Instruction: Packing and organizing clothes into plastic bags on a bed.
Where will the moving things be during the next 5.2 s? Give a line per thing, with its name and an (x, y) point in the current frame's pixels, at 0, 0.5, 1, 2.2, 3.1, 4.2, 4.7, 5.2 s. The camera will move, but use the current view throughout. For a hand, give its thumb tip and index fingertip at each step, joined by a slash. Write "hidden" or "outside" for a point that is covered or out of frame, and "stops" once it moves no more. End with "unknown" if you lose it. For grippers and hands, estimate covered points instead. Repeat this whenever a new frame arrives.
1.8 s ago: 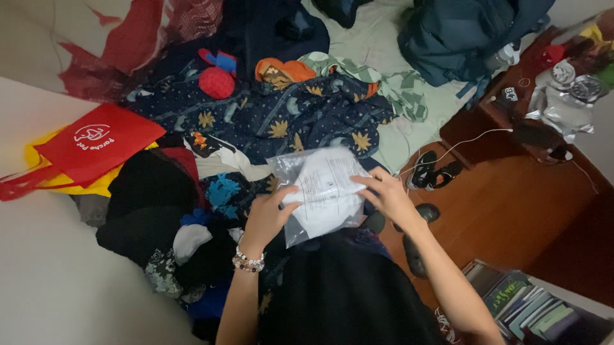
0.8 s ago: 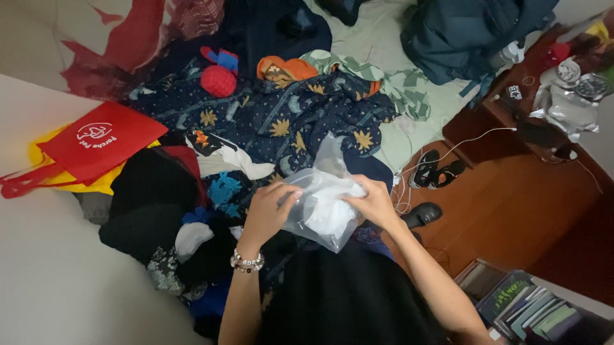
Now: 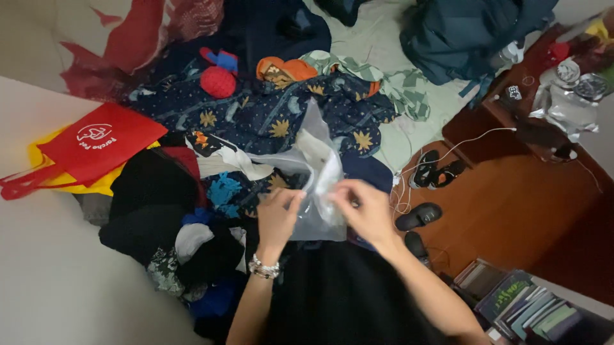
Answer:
clear plastic bag with white Adidas garment: (315, 182) (308, 171) (293, 178) (317, 182) (311, 178) (282, 177) (315, 188) (310, 180)
left hand: (301, 195)/(300, 195) (299, 199)/(304, 193) (321, 208)/(309, 207) (320, 209)/(319, 206) (316, 203)/(312, 203) (177, 168)/(180, 154) (258, 184)/(263, 189) (246, 175)/(247, 171)
right hand: (331, 196)/(338, 180) (318, 204)/(321, 192) (316, 206)/(320, 198) (326, 201)/(323, 197) (324, 202)/(323, 193) (342, 167)/(339, 156) (360, 162)/(359, 141) (375, 156)/(383, 141)

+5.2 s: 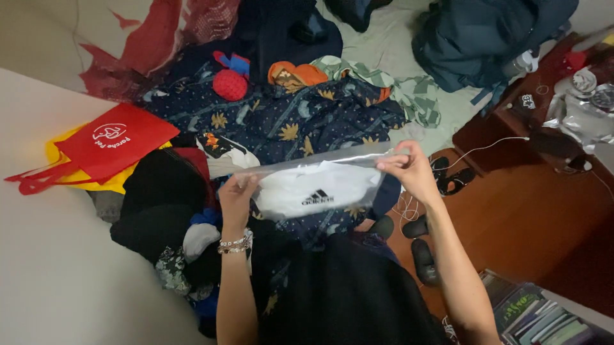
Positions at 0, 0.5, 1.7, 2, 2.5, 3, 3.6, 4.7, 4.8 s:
clear plastic bag with white Adidas garment: (319, 185) (314, 189) (313, 201) (311, 203) (329, 194) (329, 202) (330, 192) (314, 188) (317, 188)
left hand: (256, 179)/(256, 174) (247, 181)/(241, 175) (293, 181)/(293, 179) (288, 191)/(277, 162) (312, 199)/(292, 168) (314, 200)/(310, 180) (314, 186)/(321, 170) (269, 199)/(301, 172) (272, 199)/(313, 171)
right hand: (384, 164)/(392, 148) (380, 168)/(384, 141) (345, 201)/(346, 152) (329, 196)/(327, 181) (343, 172)/(350, 155) (333, 181)/(352, 149) (311, 188)/(316, 158) (321, 197)/(342, 157) (324, 194)/(343, 156)

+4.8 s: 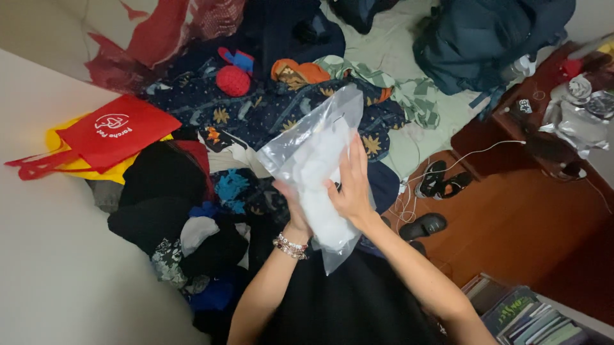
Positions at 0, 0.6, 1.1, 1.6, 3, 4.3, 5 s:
clear plastic bag with white Adidas garment: (319, 174) (321, 181) (325, 189) (328, 183) (346, 195) (356, 200) (337, 181)
left hand: (273, 185)/(314, 160) (281, 173)/(315, 152) (266, 167)/(309, 165) (303, 193)/(305, 179) (369, 193)/(341, 150) (330, 183)/(326, 177) (312, 184)/(315, 176)
right hand: (325, 179)/(345, 141) (324, 173)/(339, 140) (349, 181)/(345, 171) (360, 186)/(354, 172) (387, 169)/(342, 155) (391, 150)/(350, 154) (372, 180)/(371, 155)

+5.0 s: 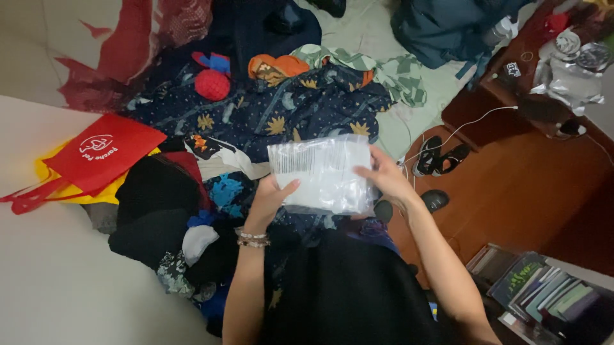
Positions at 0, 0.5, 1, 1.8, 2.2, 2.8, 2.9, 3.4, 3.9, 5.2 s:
clear plastic bag with white Adidas garment: (322, 176) (321, 180) (310, 159) (327, 201) (330, 194) (350, 200) (364, 198) (473, 200) (547, 217) (476, 327)
left hand: (298, 183)/(300, 173) (289, 181)/(291, 173) (297, 174)/(278, 158) (293, 191)/(298, 194) (312, 198)/(304, 186) (345, 188)/(344, 181) (361, 183)/(361, 176) (481, 224)/(485, 182) (543, 233)/(551, 221) (498, 340)/(498, 332)
right hand: (356, 171)/(353, 145) (352, 177)/(346, 162) (334, 185)/(332, 174) (355, 178)/(355, 182) (365, 172)/(363, 180) (351, 176)/(363, 182) (364, 187)/(381, 183) (477, 198)/(478, 201) (535, 222)/(548, 220) (467, 335)/(455, 338)

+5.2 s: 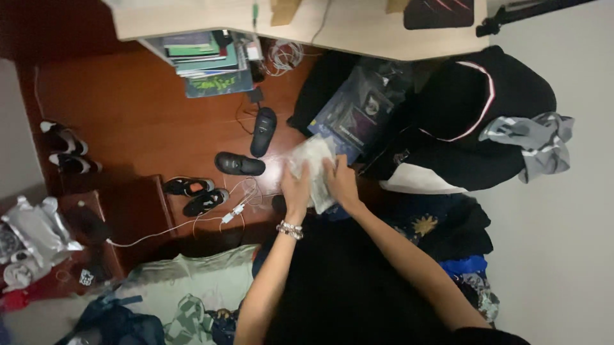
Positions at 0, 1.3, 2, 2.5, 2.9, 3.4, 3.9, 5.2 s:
clear plastic bag with white Adidas garment: (315, 171) (376, 119) (378, 130) (363, 115) (346, 113) (334, 112) (335, 129) (361, 119)
left hand: (311, 163)/(302, 157) (334, 147)/(334, 153) (333, 152)/(333, 158) (353, 116)/(342, 113) (338, 121)/(324, 109) (336, 125)/(322, 120) (338, 130)/(338, 127) (355, 124)/(346, 117)
right hand: (326, 162)/(335, 162) (359, 120)/(366, 109) (371, 134)/(392, 120) (376, 123)/(382, 123) (359, 120)/(379, 95) (343, 128)/(348, 113) (349, 139)/(354, 124) (372, 109)/(373, 114)

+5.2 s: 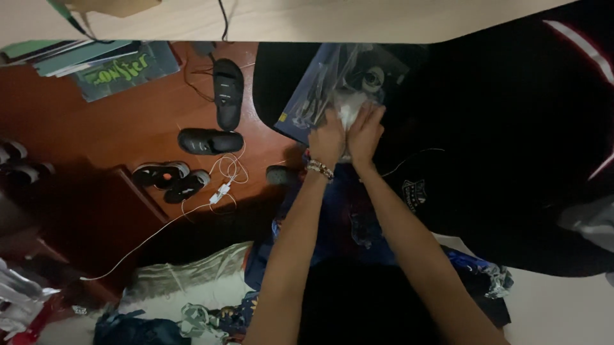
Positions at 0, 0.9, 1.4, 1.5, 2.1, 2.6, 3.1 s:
clear plastic bag with white Adidas garment: (349, 110) (338, 98) (344, 88) (344, 85) (342, 96) stops
left hand: (339, 120)/(325, 107) (330, 110)/(333, 82) (333, 112)/(328, 82) (332, 114)/(326, 82) (323, 161)/(310, 131) (257, 248)/(235, 231) outside
right hand: (363, 105)/(367, 108) (329, 98)/(341, 75) (322, 84)/(342, 60) (323, 83)/(341, 59) (336, 117)/(355, 97) (308, 196)/(333, 165) (238, 303)/(230, 273)

